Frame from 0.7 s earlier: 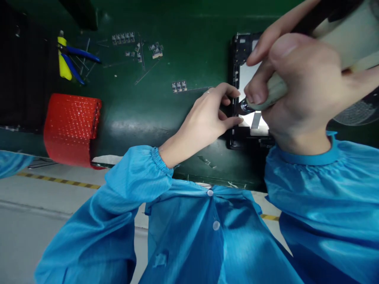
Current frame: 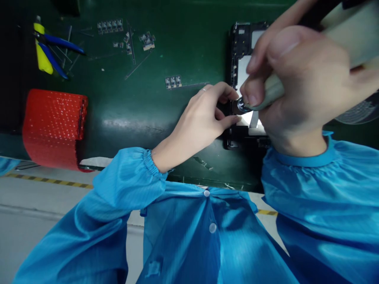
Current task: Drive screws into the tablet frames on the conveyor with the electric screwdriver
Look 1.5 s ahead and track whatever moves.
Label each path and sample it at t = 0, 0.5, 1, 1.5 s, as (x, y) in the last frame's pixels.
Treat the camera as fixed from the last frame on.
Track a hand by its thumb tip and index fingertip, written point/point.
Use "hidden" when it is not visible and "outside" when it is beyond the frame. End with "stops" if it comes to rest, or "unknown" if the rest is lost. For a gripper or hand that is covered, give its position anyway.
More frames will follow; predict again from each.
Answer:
left hand: (234, 118)/(236, 104) (228, 117)/(231, 94) (236, 116)/(234, 88) (237, 117)/(233, 86)

